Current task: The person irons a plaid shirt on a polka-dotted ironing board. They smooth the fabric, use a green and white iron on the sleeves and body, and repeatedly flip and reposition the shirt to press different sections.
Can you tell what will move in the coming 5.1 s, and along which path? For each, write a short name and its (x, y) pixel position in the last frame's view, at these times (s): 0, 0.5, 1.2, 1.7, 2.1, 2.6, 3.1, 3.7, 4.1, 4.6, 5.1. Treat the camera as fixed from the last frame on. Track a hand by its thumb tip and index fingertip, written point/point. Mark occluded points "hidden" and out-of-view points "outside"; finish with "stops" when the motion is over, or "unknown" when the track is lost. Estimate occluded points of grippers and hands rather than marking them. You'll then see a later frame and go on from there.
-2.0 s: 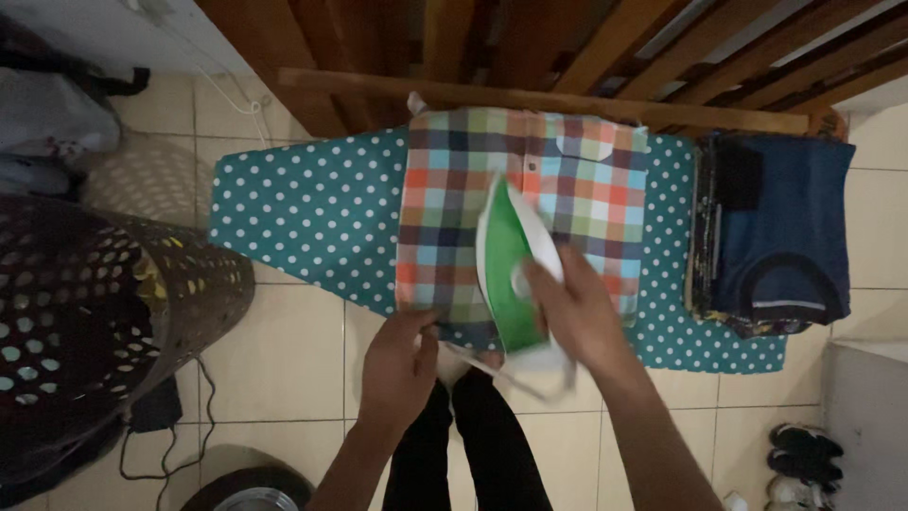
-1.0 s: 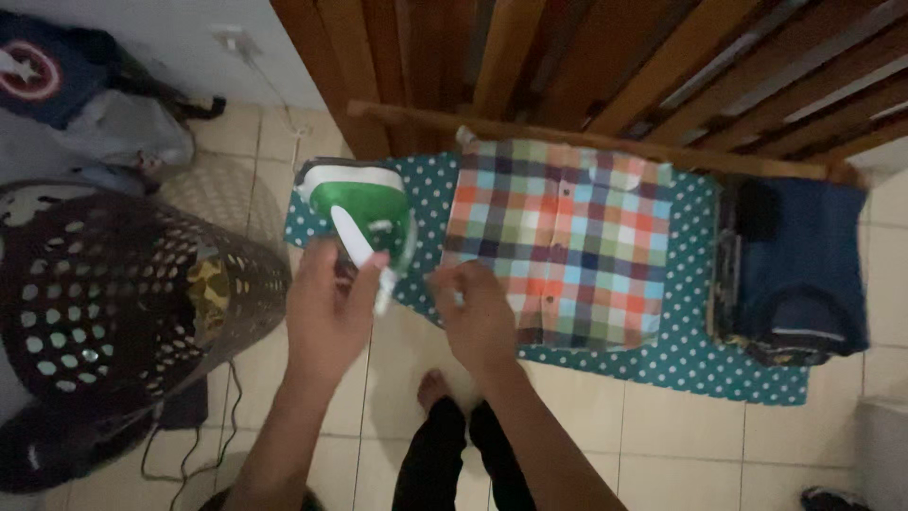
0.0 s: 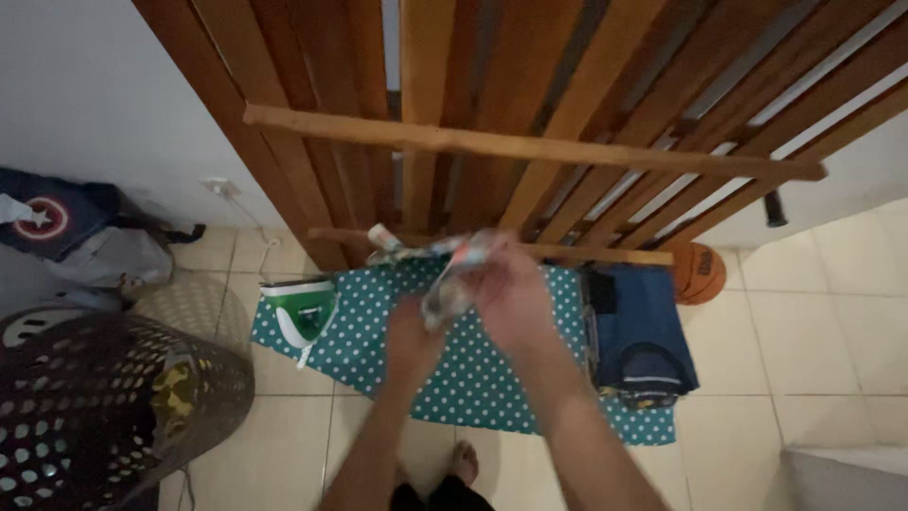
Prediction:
green and white iron: (301, 312) (301, 312) (301, 312) (301, 312) (301, 312) (301, 312) (301, 312) (301, 312) (301, 312) (307, 294) (422, 357)
plaid shirt: (447, 273) (530, 170) (449, 350) (457, 318) (462, 321) (468, 309) (458, 318) stops
left hand: (451, 313)/(434, 297) (436, 146)/(453, 121) (421, 428)/(408, 427) (396, 277)/(401, 276) (390, 278)/(373, 270) (396, 289)/(379, 269) (440, 299)/(421, 272) (366, 380)/(335, 367) (302, 327)/(284, 321) (330, 331)/(324, 332) (390, 315)/(391, 292)
right hand: (500, 249)/(496, 251) (726, 166)/(715, 165) (540, 423)/(545, 420) (506, 258)/(508, 249) (558, 265)/(564, 263) (552, 281)/(563, 261) (484, 306)/(500, 280) (507, 378)/(535, 353) (346, 367)/(358, 337) (317, 383)/(334, 343) (422, 360)/(438, 355)

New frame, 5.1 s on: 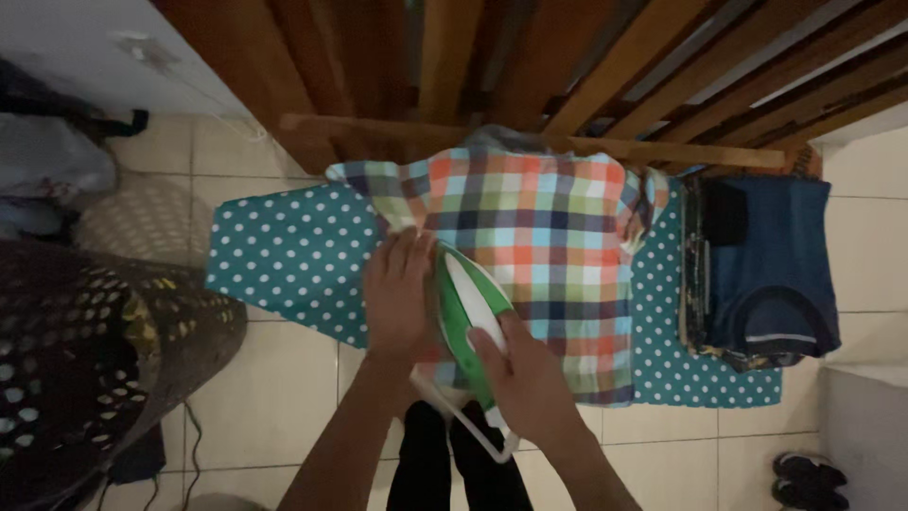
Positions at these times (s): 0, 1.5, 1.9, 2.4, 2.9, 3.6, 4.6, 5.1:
green and white iron: (475, 324) (598, 219) (601, 273) (611, 337) (626, 306) (616, 314) (465, 347) (493, 343)
left hand: (426, 264)/(426, 230) (416, 277)/(407, 242) (419, 276)/(409, 244) (417, 272)/(410, 242) (416, 274)/(410, 243) (418, 273)/(412, 241) (402, 379)/(398, 368) (389, 364)/(383, 354)
right hand: (482, 334)/(498, 320) (603, 199)/(611, 204) (608, 260)/(605, 268) (620, 345)/(610, 351) (634, 310)/(623, 328) (618, 321)/(612, 339) (449, 385)/(465, 370) (479, 379)/(489, 372)

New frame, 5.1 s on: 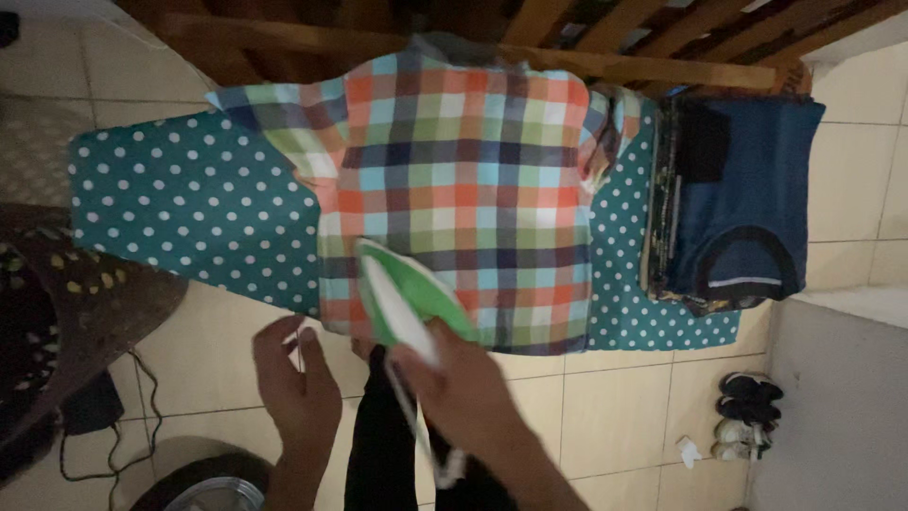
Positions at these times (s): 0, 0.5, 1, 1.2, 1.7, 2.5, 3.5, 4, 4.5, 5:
green and white iron: (411, 312) (473, 318) (565, 293) (560, 293) (515, 305) (559, 286) (449, 166) (543, 253) (539, 269) (538, 320)
plaid shirt: (457, 203) (457, 203) (457, 212) (457, 210) (452, 207) (437, 209) (437, 209) (437, 209) (437, 202) (445, 199)
left hand: (305, 334)/(299, 322) (400, 278)/(368, 228) (331, 304)/(312, 274) (346, 281)/(316, 259) (330, 322)/(304, 312) (315, 243)/(311, 197) (300, 277)/(284, 241) (302, 262)/(285, 234) (300, 162)/(288, 174) (319, 174)/(301, 187)
right hand: (401, 351)/(419, 338) (482, 342)/(488, 336) (595, 308)/(576, 322) (589, 299)/(574, 314) (527, 311)/(527, 321) (580, 284)/(571, 302) (450, 144)/(470, 157) (559, 249)/(555, 275) (551, 270)/(546, 284) (549, 331)/(554, 328)

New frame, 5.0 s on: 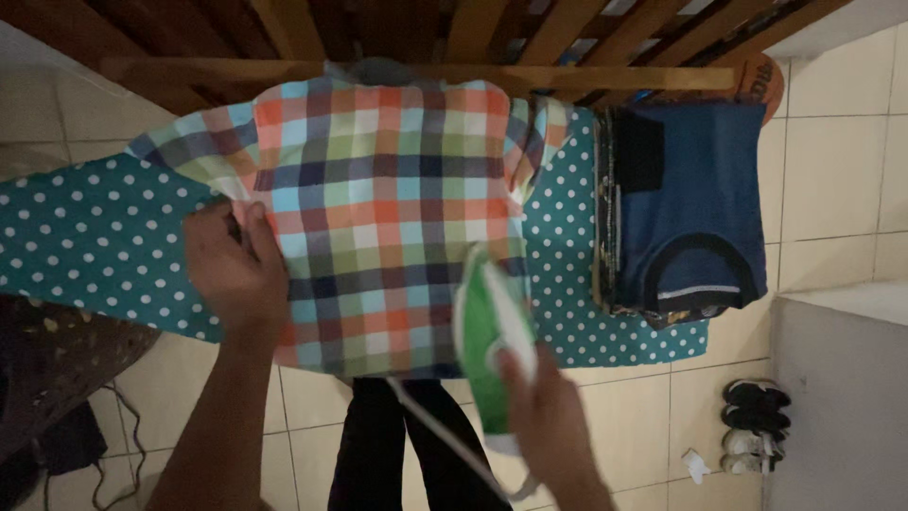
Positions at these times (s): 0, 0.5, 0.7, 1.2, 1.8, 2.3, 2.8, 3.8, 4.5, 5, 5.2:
green and white iron: (495, 343) (435, 379) (343, 416) outside (2, 279) stops
left hand: (261, 205)/(245, 218) (226, 251)/(210, 245) (227, 374)/(239, 396) (37, 340)/outside (175, 360)/(146, 360) (249, 145)/(238, 148) (244, 121)/(224, 107) (345, 329)/(321, 274) (336, 337)/(334, 324) (378, 351)/(370, 311) (394, 356)/(399, 325)
right hand: (506, 355)/(517, 349) (445, 410)/(444, 400) (357, 474)/(370, 436) (87, 337)/(84, 300) (518, 200)/(534, 195) (557, 107)/(559, 89) (505, 137)/(531, 122) (479, 296)/(502, 245) (440, 334)/(434, 320) (441, 317)/(444, 313) (430, 348)/(429, 333)

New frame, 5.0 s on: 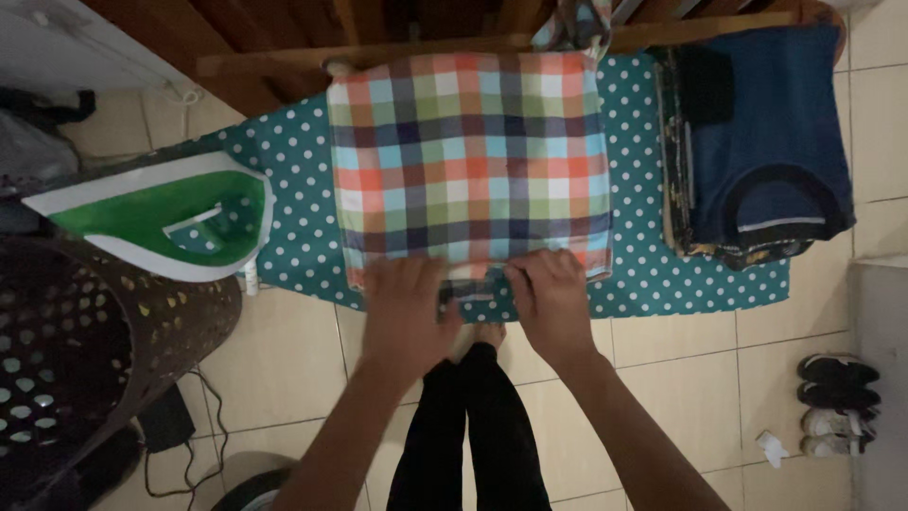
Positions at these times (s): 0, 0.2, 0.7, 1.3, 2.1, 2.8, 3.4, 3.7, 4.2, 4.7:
green and white iron: (163, 216) (163, 216) (163, 216) (163, 216) (163, 200) (389, 281) (386, 288) (383, 297) (371, 285) (428, 271)
left hand: (451, 305)/(443, 267) (464, 314)/(469, 284) (401, 287)/(388, 288) (463, 309)/(438, 255) (230, 233)/(202, 234) (347, 274)/(334, 279) (347, 275)/(343, 285) stops
right hand: (509, 272)/(512, 268) (500, 301)/(499, 285) (571, 267)/(579, 266) (561, 255)/(595, 212) (261, 288)/(261, 236) (400, 282)/(420, 288) (387, 310)/(414, 292) (383, 306)/(412, 278) (372, 303)/(399, 278) (425, 272)/(456, 266)

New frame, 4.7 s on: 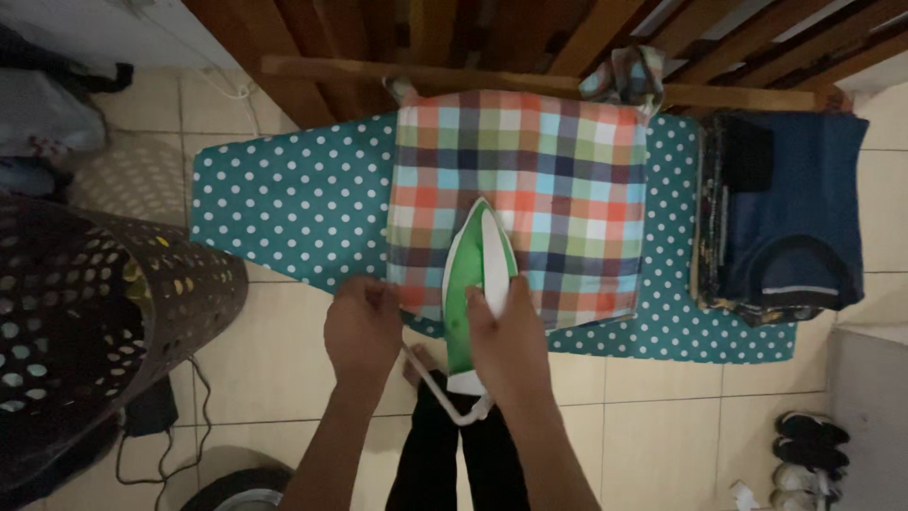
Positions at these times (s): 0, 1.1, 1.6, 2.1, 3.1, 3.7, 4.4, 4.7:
green and white iron: (480, 291) (609, 290) (562, 233) (624, 274) (549, 216) (579, 169) (589, 342) (573, 289)
left hand: (391, 289)/(384, 293) (515, 275)/(482, 219) (507, 276)/(475, 218) (517, 280)/(476, 221) (495, 304)/(428, 257) (495, 302)/(427, 254) (473, 308)/(427, 262) (427, 301)/(417, 281)
right hand: (473, 291)/(499, 288) (617, 292)/(629, 297) (572, 240)/(585, 225) (630, 272)/(638, 275) (554, 221)/(567, 207) (584, 167)/(603, 155) (596, 365)/(597, 341) (582, 294)/(586, 297)

